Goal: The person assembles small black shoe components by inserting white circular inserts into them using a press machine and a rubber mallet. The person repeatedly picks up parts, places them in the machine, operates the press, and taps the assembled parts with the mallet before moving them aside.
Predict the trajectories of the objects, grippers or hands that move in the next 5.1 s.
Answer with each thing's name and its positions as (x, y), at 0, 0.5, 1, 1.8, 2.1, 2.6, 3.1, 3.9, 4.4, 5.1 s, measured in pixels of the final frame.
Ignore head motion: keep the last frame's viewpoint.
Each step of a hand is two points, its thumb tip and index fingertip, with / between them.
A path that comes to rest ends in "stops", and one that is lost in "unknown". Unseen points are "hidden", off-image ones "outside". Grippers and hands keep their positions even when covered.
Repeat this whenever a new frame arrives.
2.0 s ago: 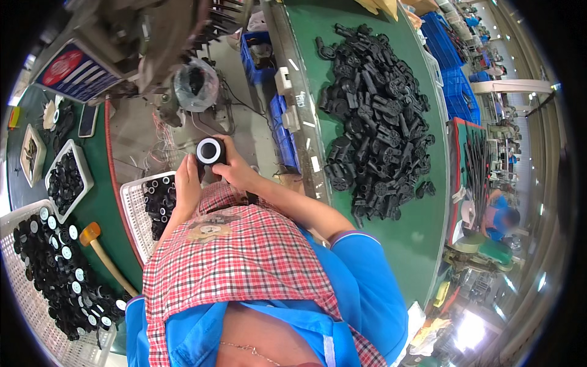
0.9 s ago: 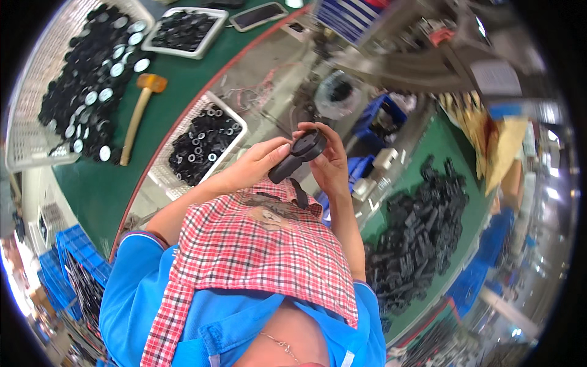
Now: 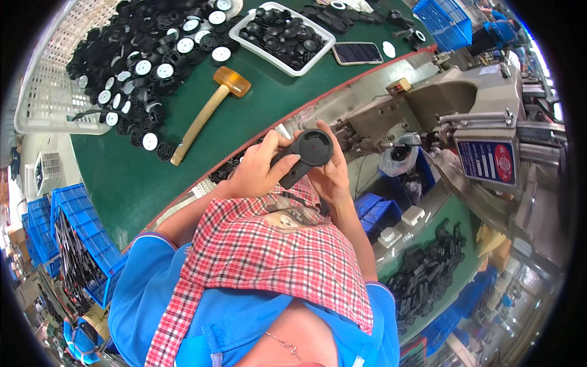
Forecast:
black plastic two-pronged housing: (310, 151) (313, 152) (328, 142) (338, 157) (347, 153) (382, 146) (377, 144) (390, 148) (319, 130) (317, 143)
black round insert with white face: (221, 54) (219, 53) (268, 78) (338, 150) (349, 153) (397, 141) (391, 141) (403, 147) (321, 142) (321, 156)
left hand: (293, 157)/(287, 148) (231, 60)/(216, 51) (253, 81)/(271, 62) (324, 170)/(352, 144) (334, 149)/(341, 133) (390, 131)/(383, 130) (367, 143)/(354, 147) (378, 144)/(364, 146) (300, 135)/(308, 120) (299, 141)/(308, 125)
right hand: (332, 164)/(316, 122) (335, 162)/(318, 123) (356, 145)/(327, 116) (334, 159)/(330, 126) (336, 161)/(356, 126) (392, 147)/(391, 144) (387, 148)/(385, 147) (378, 162)/(375, 160) (396, 152)/(397, 152) (396, 144)/(403, 140)

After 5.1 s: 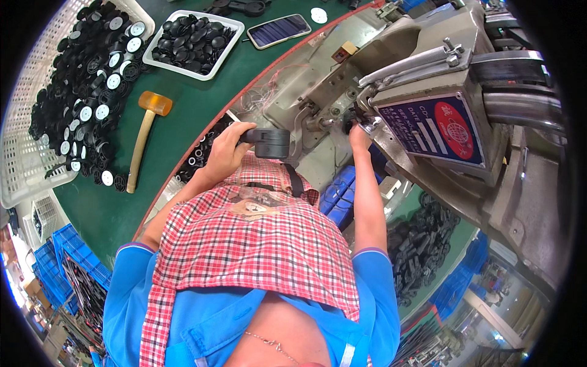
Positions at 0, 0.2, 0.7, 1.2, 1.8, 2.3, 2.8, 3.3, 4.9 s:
rubber mallet with orange head: (145, 128) (145, 128) (145, 128) (145, 128) (145, 128) (145, 128) (145, 128) (145, 128) (172, 132)
black plastic two-pronged housing: (267, 140) (263, 143) (270, 145) (281, 128) (273, 143) (282, 142) (280, 147) (272, 160) (203, 125)
black round insert with white face: (271, 151) (268, 154) (274, 156) (279, 136) (278, 150) (286, 144) (277, 145) (261, 159) (202, 119)
small black round cap: hidden hidden hidden hidden hidden (208, 59) (271, 143) (257, 158) (201, 118)
left hand: (249, 143)/(253, 125) (246, 146)/(248, 129) (252, 148)/(256, 129) (263, 151)/(267, 136) (210, 65)/(206, 62) (210, 61)/(207, 57) (261, 151)/(265, 142) (241, 177)/(252, 163) (172, 149)/(164, 156)
right hand: (353, 122)/(360, 117) (346, 121)/(342, 120) (333, 122)/(336, 119) (267, 156)/(278, 135) (268, 153)/(273, 126) (275, 148)/(284, 120) (264, 166)/(279, 122) (251, 188)/(263, 129) (200, 134)/(200, 106)

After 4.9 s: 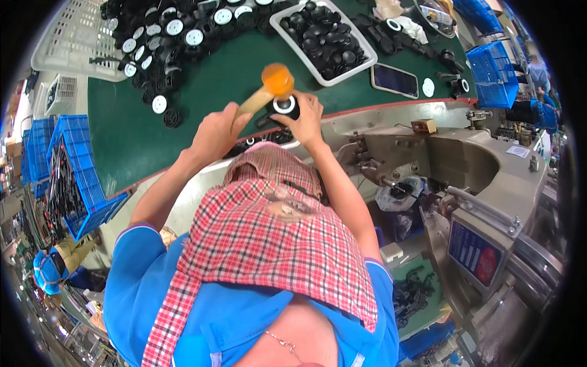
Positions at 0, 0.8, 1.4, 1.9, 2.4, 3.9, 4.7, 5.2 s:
rubber mallet with orange head: (256, 101) (236, 74) stops
black plastic two-pronged housing: (282, 110) (312, 137) (332, 190) (297, 168) hidden hidden hidden hidden
black round insert with white face: (284, 105) (316, 139) (336, 188) hidden hidden hidden hidden hidden
small black round cap: (284, 103) (316, 139) (337, 188) hidden hidden hidden hidden hidden
black plastic two-pronged housing: hidden hidden hidden (376, 289) (361, 237) (349, 169) (360, 177) (387, 181)
black round insert with white face: hidden hidden hidden hidden hidden (311, 104) (356, 169) (395, 178)
left hand: (246, 116)/(233, 117) (294, 127)/(293, 127) (327, 175)/(320, 182) (303, 162)/(302, 166) (348, 242)/(355, 229) (312, 80)/(330, 90) (369, 159)/(379, 154) (402, 173)/(399, 169)
right hand: (274, 116)/(290, 91) (304, 149)/(324, 123) (323, 197)/(332, 188) (363, 292)/(378, 293) (365, 242)/(376, 230) (362, 188)/(358, 142) (347, 177)/(380, 164) (399, 188)/(392, 184)

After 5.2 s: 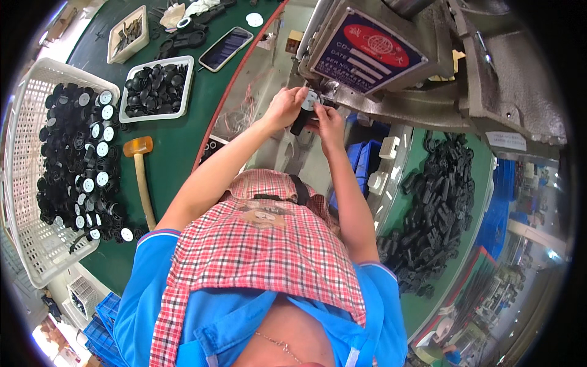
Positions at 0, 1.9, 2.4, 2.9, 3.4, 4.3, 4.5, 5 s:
black plastic two-pronged housing: (305, 109) (230, 154) (240, 154) (200, 156) (182, 156) (190, 147) stops
black round insert with white face: (310, 100) (239, 159) (249, 160) (201, 143) (184, 149) (185, 147) (185, 147) (181, 148)
small black round cap: hidden hidden hidden hidden (167, 100) (177, 149) stops
left hand: (306, 91)/(304, 91) (219, 169)/(211, 155) (228, 167)/(220, 152) (187, 164)/(191, 159) (171, 106)/(167, 103) (180, 156)/(177, 146) (180, 153)/(175, 145) (194, 156)/(180, 145)
right hand: (318, 103)/(314, 106) (328, 99)/(332, 97) (322, 104)/(318, 104) (313, 105)/(313, 105) (302, 139)/(303, 129) (190, 159)/(179, 137) stops

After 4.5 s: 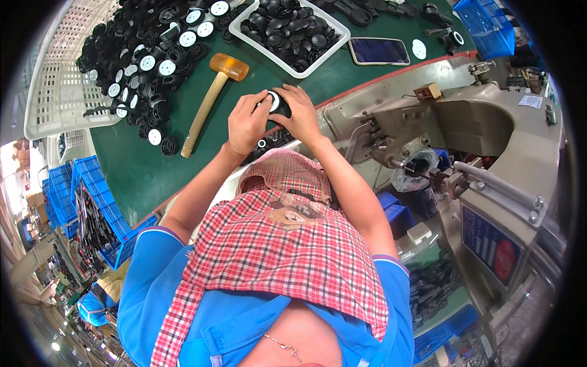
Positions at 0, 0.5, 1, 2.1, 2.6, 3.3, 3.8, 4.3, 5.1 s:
rubber mallet with orange head: (209, 95) (209, 95) (214, 91) (215, 78) (213, 86) stops
black plastic two-pronged housing: (280, 106) (277, 104) (265, 103) (292, 146) hidden hidden hidden hidden hidden
black plastic two-pronged housing: hidden hidden hidden hidden hidden (377, 253) (313, 177) (329, 160) (352, 179)
left hand: (268, 107)/(270, 96) (280, 120)/(275, 101) (222, 103)/(212, 87) (218, 86)/(210, 75) (288, 128)/(286, 109) (363, 249)/(364, 243) (289, 177)/(294, 170) (208, 46)/(201, 34) (355, 174)/(368, 160)
right hand: (271, 116)/(277, 90) (271, 113)/(277, 90) (271, 114)/(279, 89) (288, 156)/(298, 150) (385, 266)/(395, 263) (369, 269)/(400, 246) (314, 195)/(326, 150) (337, 174)/(342, 133) (340, 190)/(365, 151)

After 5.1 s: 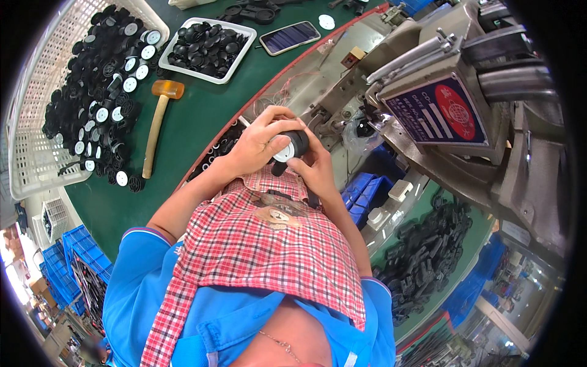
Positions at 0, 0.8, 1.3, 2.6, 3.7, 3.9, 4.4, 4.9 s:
black plastic two-pronged housing: (292, 148) (312, 137) (341, 127) (302, 132) (295, 144) (287, 105) (308, 66) outside
black round insert with white face: (283, 149) (317, 133) (350, 121) (312, 124) (299, 134) (283, 94) (301, 57) outside
left hand: (288, 138)/(299, 125) (313, 125)/(314, 121) (337, 117)/(327, 122) (285, 127)/(276, 143) (277, 143)/(277, 160) (276, 115)/(290, 119) (300, 69)/(313, 76) outside
right hand: (285, 163)/(298, 121) (321, 143)/(328, 124) (355, 128)/(353, 124) (359, 132)/(362, 129) (365, 125)/(366, 123) (348, 112)/(345, 109) (349, 106)/(352, 100) (356, 123)/(365, 117)

